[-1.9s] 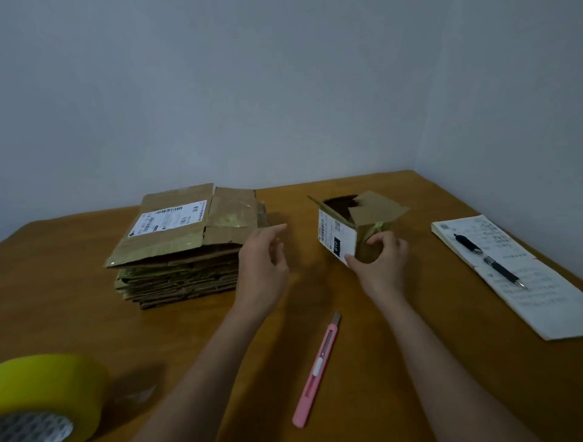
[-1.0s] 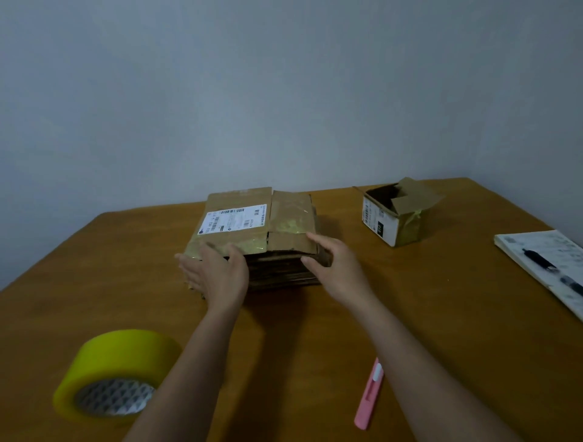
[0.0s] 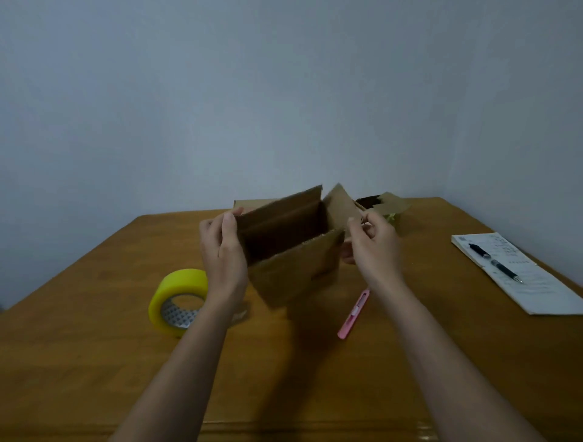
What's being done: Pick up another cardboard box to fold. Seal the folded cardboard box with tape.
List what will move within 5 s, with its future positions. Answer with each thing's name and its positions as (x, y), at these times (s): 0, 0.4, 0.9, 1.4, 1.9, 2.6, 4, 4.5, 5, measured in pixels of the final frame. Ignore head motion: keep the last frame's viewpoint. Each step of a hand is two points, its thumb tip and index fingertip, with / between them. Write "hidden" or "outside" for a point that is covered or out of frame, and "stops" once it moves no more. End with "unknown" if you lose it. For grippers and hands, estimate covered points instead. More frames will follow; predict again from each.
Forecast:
brown cardboard box with barcode: (291, 248) (292, 286) (288, 289) (291, 303) (294, 305) (292, 306) (269, 310) (268, 313) (269, 315)
yellow tape roll: (180, 302) (180, 302) (180, 302) (180, 302) (180, 302) (180, 302) (189, 302) (193, 295) (184, 243)
left hand: (222, 214)/(242, 207) (236, 240)/(254, 241) (260, 267)/(265, 274) (259, 277)/(256, 253) (258, 286)/(265, 276) (254, 288)/(258, 283) (176, 295)/(171, 266) (178, 292)/(170, 262) (160, 238)/(148, 210)
right hand: (351, 216)/(350, 231) (346, 236)/(341, 228) (316, 247)/(304, 253) (316, 265)/(311, 247) (323, 263)/(322, 277) (326, 269)/(322, 272) (253, 281)/(255, 264) (254, 283)/(256, 272) (246, 278)/(253, 250)

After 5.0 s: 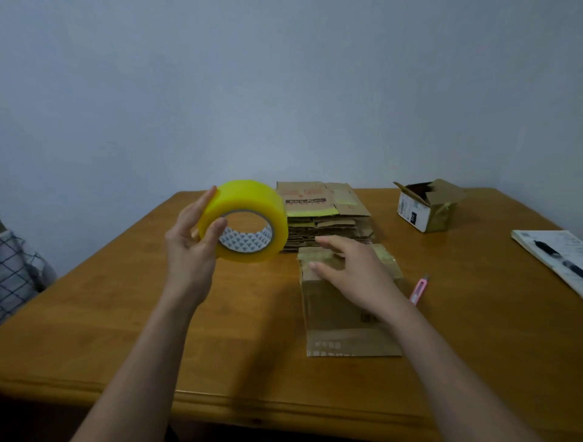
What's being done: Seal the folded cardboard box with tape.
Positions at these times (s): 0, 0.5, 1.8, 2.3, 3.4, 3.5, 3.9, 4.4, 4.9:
brown cardboard box with barcode: (344, 303) (395, 285) stops
yellow tape roll: (244, 221) (313, 197) (328, 210) (325, 202) (346, 207) (347, 207) (347, 208) (349, 214) (348, 215)
left hand: (226, 214)/(215, 184) (291, 196)/(292, 181) (309, 202)/(309, 201) (305, 193)/(308, 189) (351, 167)/(331, 183) (352, 179)/(332, 185) (359, 188)/(334, 185) (357, 193)/(334, 193) (358, 196)/(333, 192)
right hand: (308, 261)/(312, 232) (359, 220)/(345, 214) (422, 207)/(422, 211) (395, 214)/(384, 206) (362, 216)/(354, 205) (363, 210)/(351, 205) (366, 223)/(356, 207) (357, 223)/(356, 206) (360, 232)/(355, 208)

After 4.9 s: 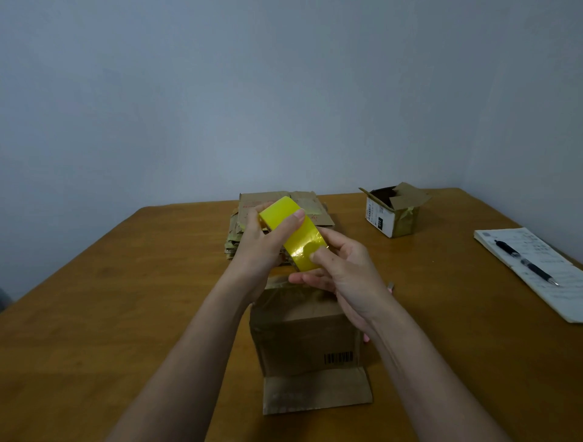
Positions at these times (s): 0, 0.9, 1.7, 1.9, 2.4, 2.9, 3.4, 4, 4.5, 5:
left hand: (304, 213)/(283, 207) (290, 213)/(277, 216) (297, 217)/(277, 212) (301, 215)/(280, 209) (301, 213)/(273, 211) (299, 214)/(274, 213) (307, 218)/(285, 209) (307, 218)/(288, 211) (311, 213)/(286, 212) (312, 215)/(287, 208)
right hand: (307, 251)/(297, 227) (315, 244)/(316, 236) (322, 249)/(325, 247) (324, 247)/(328, 251) (329, 250)/(327, 253) (328, 237)/(324, 217) (321, 246)/(310, 231) (312, 243)/(299, 235) (317, 242)/(302, 241) (323, 253)/(303, 241)

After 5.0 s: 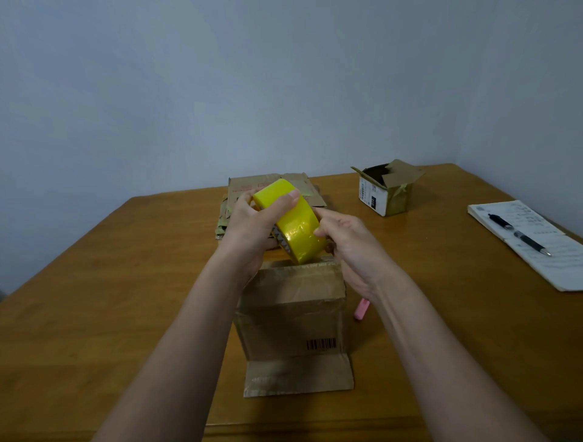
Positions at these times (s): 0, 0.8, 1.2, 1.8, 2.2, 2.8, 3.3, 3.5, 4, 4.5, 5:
yellow tape roll: (290, 221) (288, 223) (289, 223) (290, 222) (290, 222) (286, 220) (288, 219) (286, 219) (276, 207) (286, 204) (279, 195)
left hand: (299, 193)/(275, 189) (296, 192)/(275, 194) (294, 195)/(278, 195) (298, 193)/(276, 194) (299, 194)/(274, 191) (294, 185)/(272, 194) (297, 182)/(271, 193) (295, 178)/(268, 193) (268, 170)/(255, 186) (267, 167)/(272, 177) (267, 224)/(264, 189)
right hand: (312, 233)/(290, 221) (306, 223)/(290, 213) (312, 233)/(291, 214) (310, 226)/(294, 212) (316, 236)/(297, 210) (320, 222)/(318, 190) (316, 211)/(317, 215) (330, 215)/(321, 219) (322, 188)/(328, 198) (317, 219)/(325, 229) (343, 216)/(348, 222)

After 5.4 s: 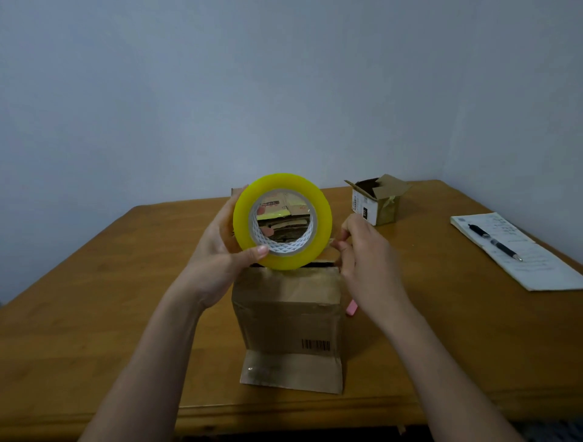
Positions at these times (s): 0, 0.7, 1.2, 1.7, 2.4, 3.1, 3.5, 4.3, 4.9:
brown cardboard box with barcode: (290, 322) (290, 322) (290, 322) (290, 322) (290, 322) (290, 322) (290, 322) (326, 289) (322, 292)
yellow tape roll: (282, 221) (294, 238) (310, 237) (319, 240) (287, 227) (293, 226) (291, 232) (292, 234) (275, 240)
left hand: (269, 253)/(259, 197) (285, 264)/(268, 217) (300, 260)/(278, 206) (307, 266)/(295, 233) (274, 245)/(265, 219) (283, 239)/(264, 206) (280, 246)/(262, 211) (283, 259)/(272, 235) (258, 256)/(245, 229)
right hand: (339, 239)/(340, 241) (339, 263)/(332, 252) (353, 257)/(351, 257) (362, 255)/(360, 257) (342, 234)/(339, 239) (355, 232)/(350, 244) (348, 246)/(345, 252) (356, 256)/(337, 242) (336, 258)/(327, 251)

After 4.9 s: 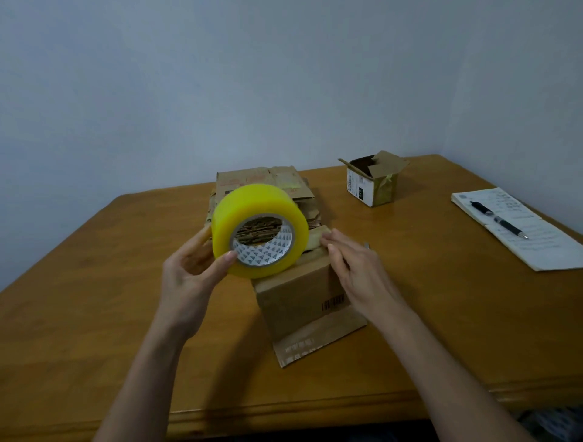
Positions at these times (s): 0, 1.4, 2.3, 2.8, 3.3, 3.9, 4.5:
brown cardboard box with barcode: (308, 296) (288, 296) (281, 274) (285, 268) (287, 263) (291, 258) (288, 253)
yellow tape roll: (260, 231) (194, 277) (215, 311) (222, 313) (217, 315) (219, 327) (221, 327)
left hand: (239, 250)/(226, 220) (166, 301)/(160, 257) (201, 334)/(190, 303) (237, 264)/(236, 271) (235, 265)/(238, 268) (239, 268)/(237, 277) (240, 268)/(237, 276)
right hand: (329, 246)/(320, 238) (278, 265)/(274, 238) (254, 285)/(254, 244) (248, 261)/(258, 250) (249, 261)/(265, 243) (251, 262)/(269, 238) (364, 275)/(347, 255)

